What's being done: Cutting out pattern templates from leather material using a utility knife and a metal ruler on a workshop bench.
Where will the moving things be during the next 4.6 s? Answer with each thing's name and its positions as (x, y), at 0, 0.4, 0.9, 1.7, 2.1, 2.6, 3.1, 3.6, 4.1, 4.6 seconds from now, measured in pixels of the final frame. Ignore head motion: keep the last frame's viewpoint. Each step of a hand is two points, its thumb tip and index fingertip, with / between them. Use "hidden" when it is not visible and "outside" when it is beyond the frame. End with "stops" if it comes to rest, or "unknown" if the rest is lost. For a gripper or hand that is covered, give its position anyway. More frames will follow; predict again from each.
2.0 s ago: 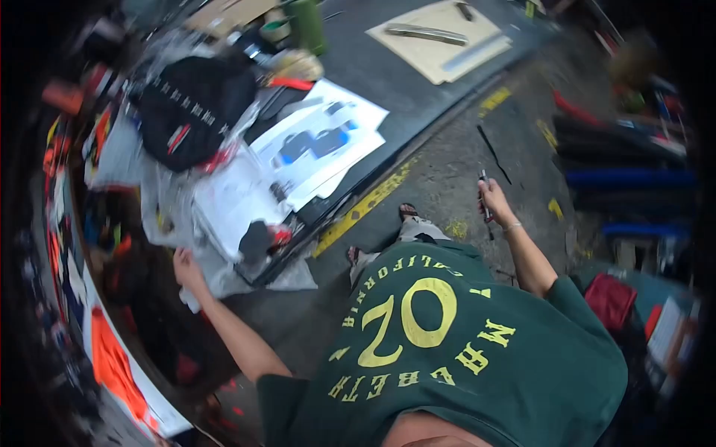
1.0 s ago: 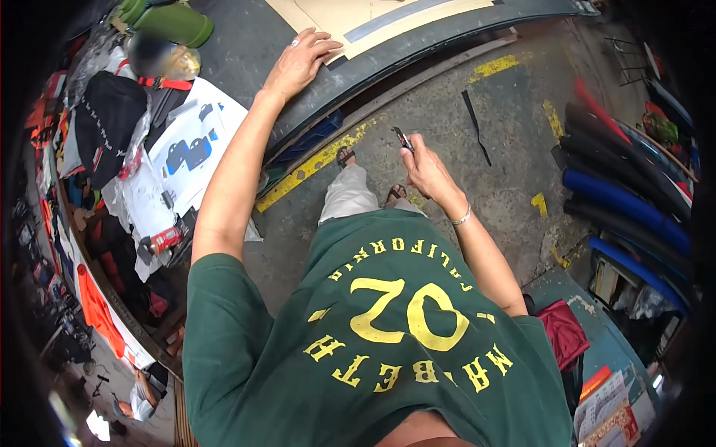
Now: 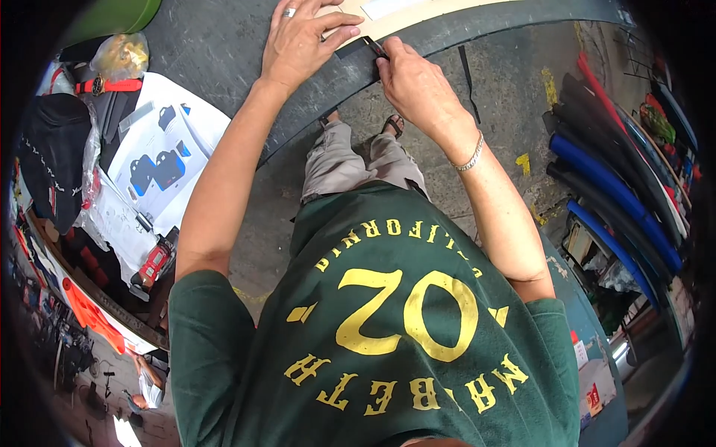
red and black utility knife: (380, 53) (379, 50) (378, 54) (547, 23) (540, 1) (541, 4) (540, 3) (556, 17) outside outside
left hand: (358, 32)/(356, 20) (361, 31)/(357, 21) (359, 31)/(356, 21) (516, 5)/(520, 1) outside outside outside outside outside outside
right hand: (386, 61)/(397, 56) (385, 62)/(394, 55) (385, 66)/(393, 59) (545, 27)/(549, 29) (546, 10)/(547, 10) (546, 12)/(547, 9) (543, 11)/(546, 9) (561, 20)/(557, 16) outside outside

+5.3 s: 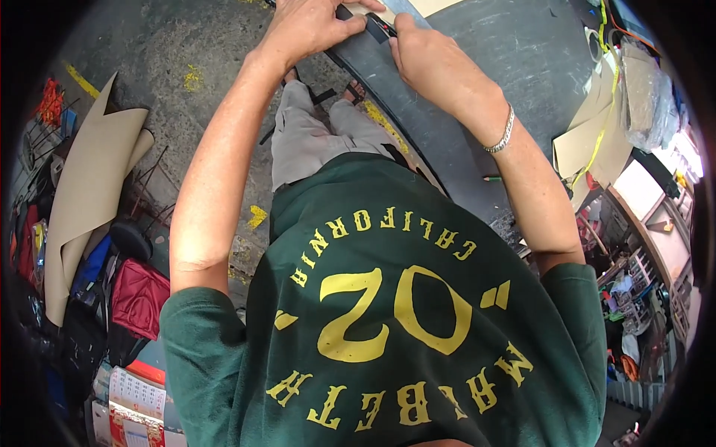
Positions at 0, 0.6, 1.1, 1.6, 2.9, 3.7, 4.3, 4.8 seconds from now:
red and black utility knife: (388, 30) (396, 43) (410, 66) (396, 93) outside hidden hidden hidden
left hand: (364, 26)/(377, 11) (365, 26)/(376, 11) (327, 44)/(320, 25) (297, 73)/(294, 57) unknown
right hand: (395, 42)/(410, 37) (400, 52)/(415, 45) (412, 75)/(428, 69) (402, 100)/(411, 91) outside/(173, 0) unknown

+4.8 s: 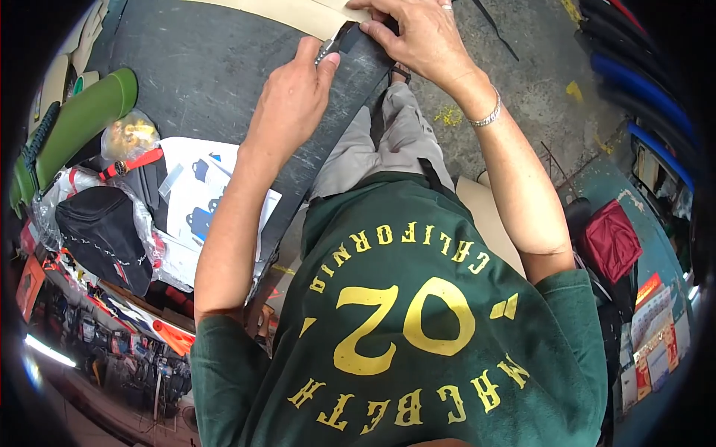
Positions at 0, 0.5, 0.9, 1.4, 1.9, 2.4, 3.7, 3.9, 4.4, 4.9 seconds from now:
red and black utility knife: (326, 50) (328, 50) (335, 44) (332, 47) (329, 50) (323, 59) (383, 31) (381, 30) (389, 34) (463, 87)
left hand: (336, 59)/(323, 51) (339, 59)/(321, 56) (342, 54)/(320, 59) (338, 60)/(317, 59) (336, 61)/(315, 60) (327, 76)/(307, 76) (346, 40)/(348, 10) (348, 39)/(350, 8) (345, 38)/(337, 7) (327, 38)/(315, 11)
right hand: (377, 25)/(364, 6) (377, 23)/(365, 6) (380, 19)/(366, 6) (384, 17)/(367, 6) (387, 16)/(368, 5) (385, 17)/(368, 6) (392, 40)/(408, 31) (391, 40)/(406, 29) (397, 47)/(413, 41) (455, 93)/(472, 94)

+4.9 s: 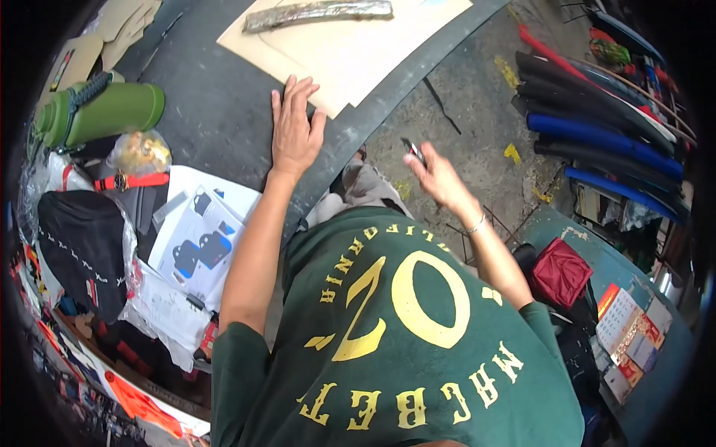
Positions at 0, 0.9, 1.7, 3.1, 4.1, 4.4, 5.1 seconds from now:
red and black utility knife: (417, 154) (412, 61) (405, 62) (397, 70) (402, 74) (431, 75) (436, 71)
left hand: (325, 110)/(321, 87) (377, 58)/(356, 34) (380, 61)/(354, 33) (371, 68)/(360, 30) (374, 68)/(367, 31) (407, 56)/(399, 23) (435, 55)/(424, 20)
right hand: (411, 159)/(424, 160) (421, 67)/(420, 58) (416, 66)/(413, 60) (409, 74)/(406, 67) (415, 79)/(416, 73) (433, 80)/(439, 82) (440, 79)/(444, 80)

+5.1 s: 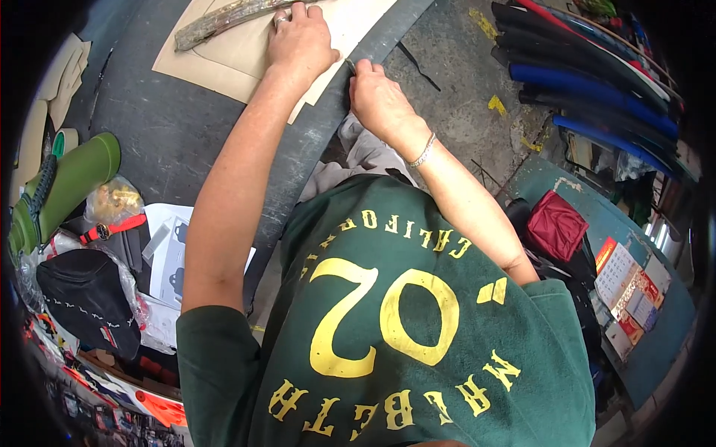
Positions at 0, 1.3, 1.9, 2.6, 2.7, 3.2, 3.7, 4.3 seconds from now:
red and black utility knife: (354, 68) (364, 54) (363, 54) (436, 3) outside outside stops
left hand: (345, 52)/(322, 10) (346, 40)/(324, 6) (355, 38)/(333, 3) outside outside outside outside outside
right hand: (358, 80)/(367, 77) (369, 71)/(375, 60) (363, 65)/(375, 64) (442, 9)/(448, 5) outside outside stops

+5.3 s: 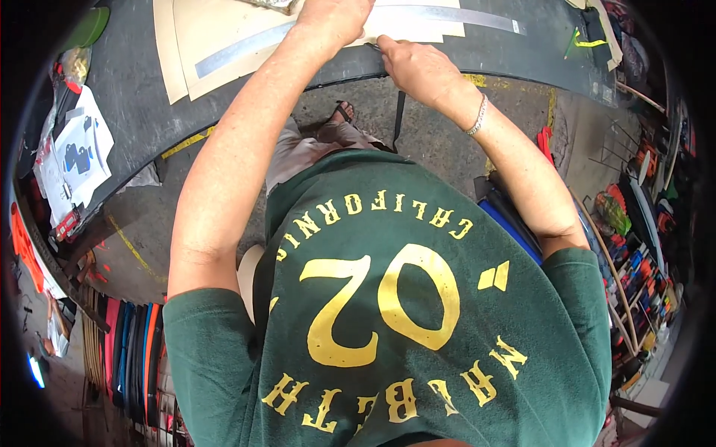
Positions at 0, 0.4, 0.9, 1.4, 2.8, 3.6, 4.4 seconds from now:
red and black utility knife: (378, 47) (402, 55) (450, 87) (458, 93) (470, 94) (533, 132) (580, 26)
left hand: (352, 25)/(359, 10) (387, 25)/(391, 15) (454, 55)/(461, 46) (467, 56)/(473, 47) (460, 73)/(484, 76) (461, 72)/(488, 65) outside
right hand: (396, 57)/(391, 48) (410, 69)/(416, 62) (444, 94)/(450, 99) (454, 99)/(460, 104) (467, 98)/(474, 104) (531, 125)/(548, 113) (588, 26)/(578, 22)

